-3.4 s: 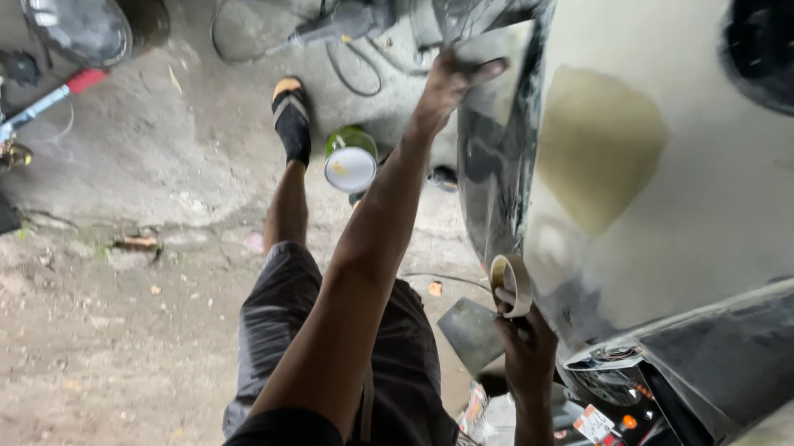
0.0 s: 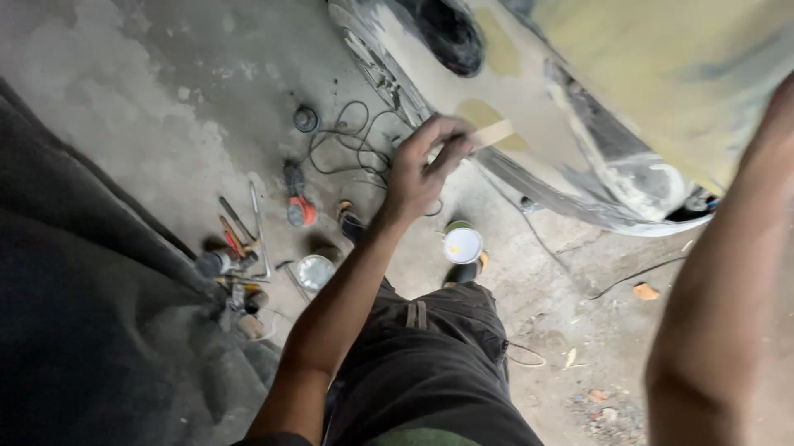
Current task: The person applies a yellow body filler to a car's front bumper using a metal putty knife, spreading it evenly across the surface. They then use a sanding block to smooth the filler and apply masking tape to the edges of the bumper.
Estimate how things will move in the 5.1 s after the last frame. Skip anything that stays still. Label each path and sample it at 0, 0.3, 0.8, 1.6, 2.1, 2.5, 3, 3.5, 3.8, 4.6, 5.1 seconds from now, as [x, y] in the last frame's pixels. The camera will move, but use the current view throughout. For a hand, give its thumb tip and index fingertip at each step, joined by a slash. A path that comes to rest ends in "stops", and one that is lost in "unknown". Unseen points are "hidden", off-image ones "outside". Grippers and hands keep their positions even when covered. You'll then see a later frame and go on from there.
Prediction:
roll of masking tape: [484, 136] [455, 143] [447, 154] [451, 177] [452, 162] [487, 208] [520, 240] [534, 252] [500, 264] [503, 268] [485, 257]
left hand: [470, 143]/[475, 131] [455, 144]/[458, 136] [398, 6]/[382, 5] [447, 14]/[419, 1] [436, 160]/[433, 170] [488, 204]/[473, 215] [517, 243]/[502, 243] [524, 266]/[518, 254] [534, 257]/[518, 250] [484, 295]/[496, 272] [476, 282]/[486, 267]

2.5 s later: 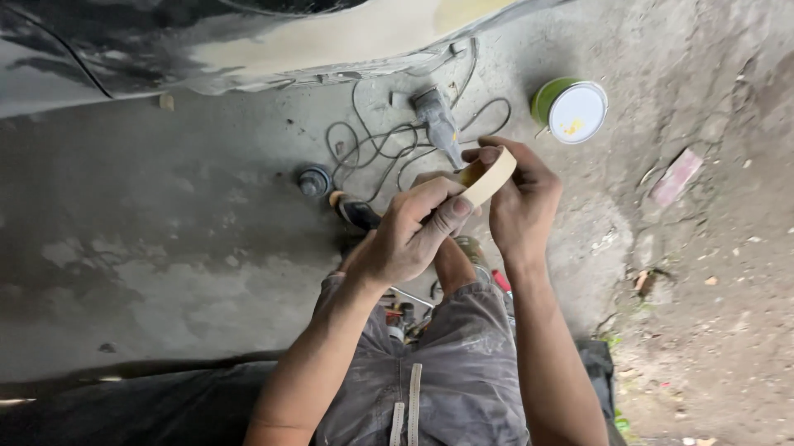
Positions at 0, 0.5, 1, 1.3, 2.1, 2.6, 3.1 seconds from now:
roll of masking tape: [484, 177] [557, 184] [589, 190] [553, 248] [571, 225] [543, 218] [532, 220]
left hand: [464, 204]/[471, 212] [544, 219]/[534, 217] [586, 229]/[570, 207] [590, 209]/[563, 209] [573, 285]/[563, 247] [551, 267]/[550, 240] [544, 270]/[530, 244]
right hand: [488, 157]/[483, 140] [565, 161]/[570, 142] [598, 219]/[628, 192] [538, 275]/[565, 240] [602, 243]/[593, 216] [563, 224]/[559, 222] [548, 241]/[552, 211]

